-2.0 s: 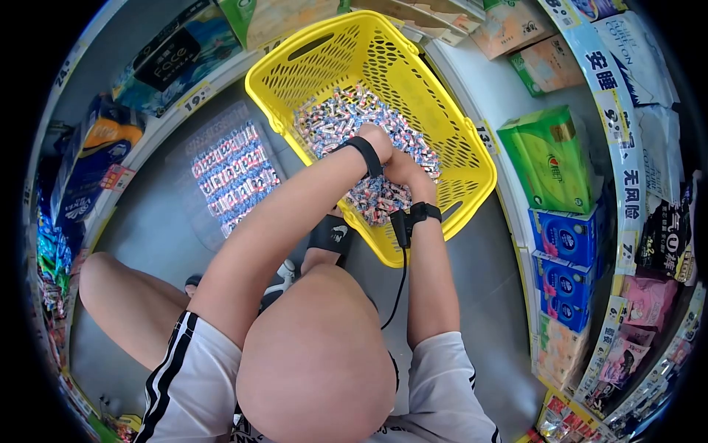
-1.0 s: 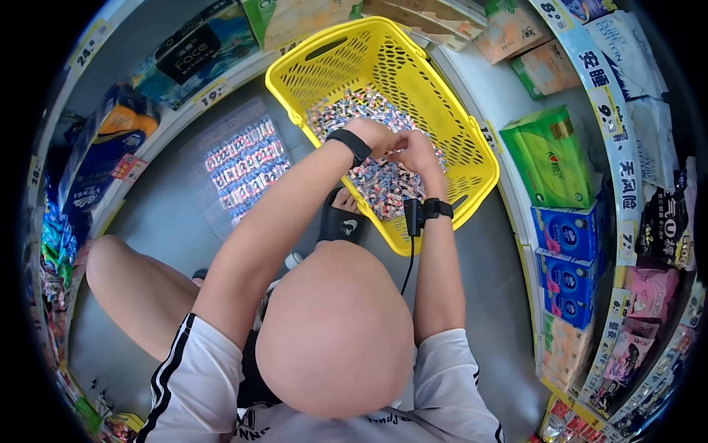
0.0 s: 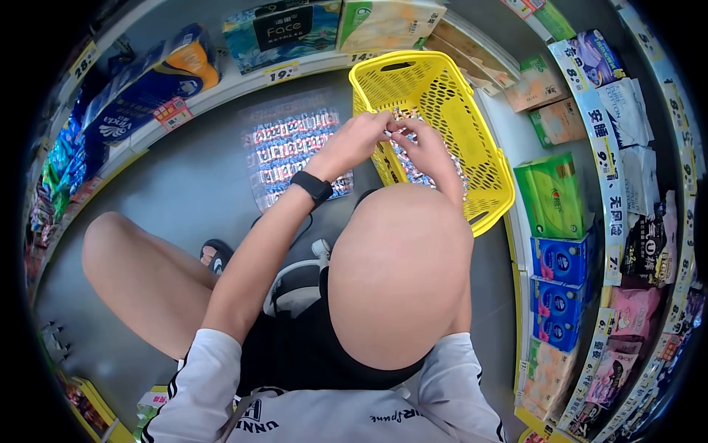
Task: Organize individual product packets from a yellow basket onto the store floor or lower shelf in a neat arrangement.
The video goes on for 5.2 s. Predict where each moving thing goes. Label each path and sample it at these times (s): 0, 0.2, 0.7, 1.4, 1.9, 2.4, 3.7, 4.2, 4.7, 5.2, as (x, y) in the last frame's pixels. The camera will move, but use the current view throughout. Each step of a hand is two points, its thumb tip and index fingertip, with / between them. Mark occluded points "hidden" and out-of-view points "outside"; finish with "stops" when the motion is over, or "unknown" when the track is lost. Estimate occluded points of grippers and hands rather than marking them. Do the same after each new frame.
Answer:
small blue and white wrapped candy: (391, 131) (369, 136) (326, 148) (306, 152) (312, 163) (314, 165) (315, 164) hidden hidden hidden
left hand: (386, 135)/(386, 121) (356, 136)/(362, 128) (321, 149)/(319, 136) (293, 161)/(294, 148) (306, 183)/(309, 163) (305, 184)/(309, 166) (309, 183)/(311, 168) (322, 153)/(324, 146) (404, 145)/(406, 139) (438, 155)/(437, 154)
right hand: (394, 134)/(392, 126) (371, 141)/(370, 130) (330, 153)/(330, 141) (319, 151)/(316, 145) (317, 162)/(323, 159) (319, 163)/(321, 160) (318, 162)/(319, 158) (332, 142)/(328, 139) (417, 138)/(412, 134) (445, 155)/(443, 153)

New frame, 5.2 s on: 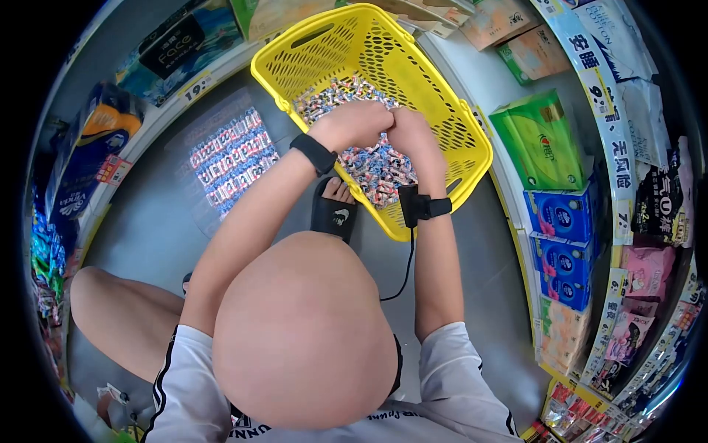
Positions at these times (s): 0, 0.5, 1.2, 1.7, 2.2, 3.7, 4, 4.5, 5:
small blue and white wrapped candy: hidden hidden (390, 142) (400, 131) (379, 131) (242, 165) (250, 168) stops
left hand: (377, 125)/(378, 124) (376, 130)/(385, 131) (378, 130)/(389, 132) (389, 128)/(388, 123) (364, 134)/(366, 122) (236, 175)/(235, 163) (242, 190)/(243, 176) (251, 193)/(249, 176) (252, 194)/(248, 176)
right hand: (389, 122)/(388, 119) (396, 151)/(383, 137) (399, 154)/(380, 138) (402, 144)/(392, 132) (378, 144)/(381, 139) (255, 164)/(258, 160) (261, 164)/(262, 163) stops

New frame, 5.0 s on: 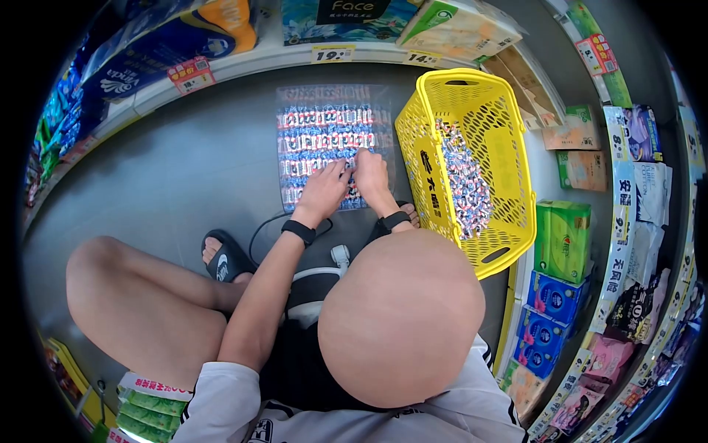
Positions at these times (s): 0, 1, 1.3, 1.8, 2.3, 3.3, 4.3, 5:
small blue and white wrapped candy: hidden hidden hidden hidden hidden hidden (477, 188) (469, 162)
left hand: (343, 185)/(347, 167) (353, 170)/(354, 160) (384, 164)/(389, 153) (454, 174)/(456, 167) (481, 180)/(477, 175) (456, 182)/(455, 180) (469, 184)/(465, 183) (461, 169)/(467, 163)
right hand: (360, 164)/(361, 158) (362, 160)/(365, 153) (393, 158)/(393, 148) (472, 166)/(472, 155) (481, 183)/(478, 179) (457, 196)/(454, 180) (477, 195)/(473, 186) (460, 181)/(467, 170)

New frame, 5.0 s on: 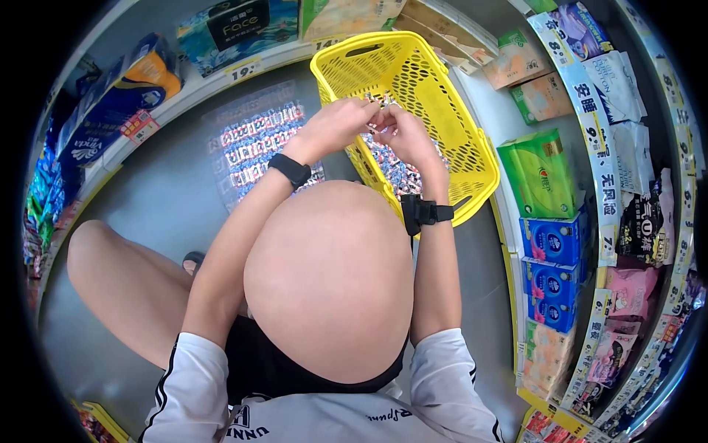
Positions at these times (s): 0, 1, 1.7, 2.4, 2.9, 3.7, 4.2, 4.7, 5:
small blue and white wrapped candy: (376, 115) (276, 137) (284, 160) (287, 162) (288, 161) (288, 162) (286, 163) (284, 161) hidden
left hand: (368, 125)/(371, 117) (273, 139)/(269, 128) (272, 175)/(279, 157) (277, 180)/(282, 160) (282, 180)/(285, 162) (284, 183)/(287, 160) (282, 183)/(286, 170) (280, 179)/(283, 164) (283, 165)/(284, 156)
right hand: (376, 137)/(379, 124) (284, 145)/(286, 137) (292, 158)/(295, 160) (294, 161)/(296, 157) (294, 164)/(294, 160) (293, 165)/(294, 159) (292, 163)/(293, 157) (289, 158)/(289, 154) (279, 143)/(277, 140)

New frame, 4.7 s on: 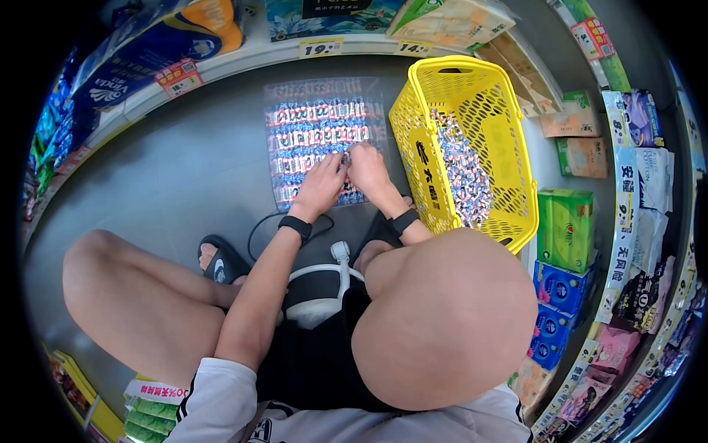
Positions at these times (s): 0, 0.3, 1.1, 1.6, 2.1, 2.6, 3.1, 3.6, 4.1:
small blue and white wrapped candy: hidden hidden hidden hidden hidden hidden (471, 194) (475, 178) (458, 152)
left hand: (337, 179)/(343, 164) (351, 168)/(353, 159) (458, 178)/(473, 169) (464, 186)/(463, 183) (468, 174)/(468, 174) (464, 185)/(460, 181) (467, 186)/(466, 188) (463, 172)/(469, 173) (449, 151)/(460, 146)
right hand: (351, 159)/(351, 154) (358, 146)/(354, 141) (486, 173)/(480, 169) (480, 181)/(477, 174) (465, 195)/(462, 191) (458, 200)/(456, 196) (468, 201)/(460, 190) (471, 183)/(471, 177) (457, 163)/(452, 156)

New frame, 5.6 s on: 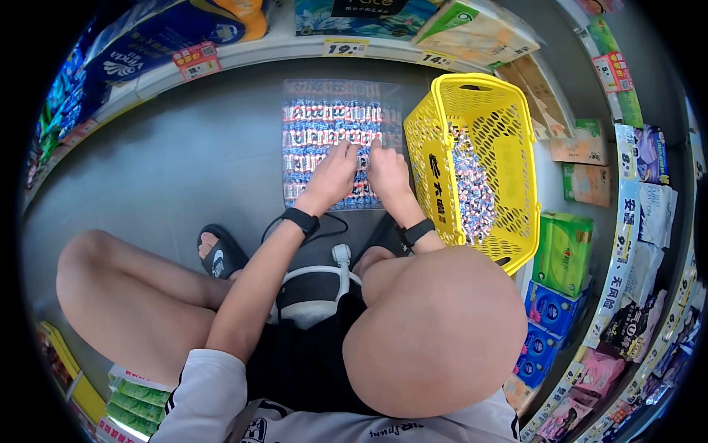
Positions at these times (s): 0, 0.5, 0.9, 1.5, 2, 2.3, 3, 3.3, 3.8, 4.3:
small blue and white wrapped candy: (364, 153) (365, 158) (367, 162) (375, 164) (372, 163) (373, 162) (374, 160) (374, 160) (374, 160) hidden
left hand: (351, 164)/(355, 146) (349, 178)/(362, 158) (350, 182)/(366, 160) (349, 181)/(369, 159) (345, 183)/(363, 161) (347, 181)/(363, 160) (345, 187)/(366, 161) (344, 189)/(366, 163) (347, 184)/(368, 159) (424, 177)/(429, 171)
right hand: (377, 161)/(378, 148) (369, 162)/(373, 156) (364, 181)/(370, 166) (368, 191)/(367, 180) (365, 189)/(367, 168) (370, 185)/(371, 164) (371, 188)/(370, 169) (371, 189)/(369, 165) (374, 184)/(372, 167) (444, 175)/(439, 163)

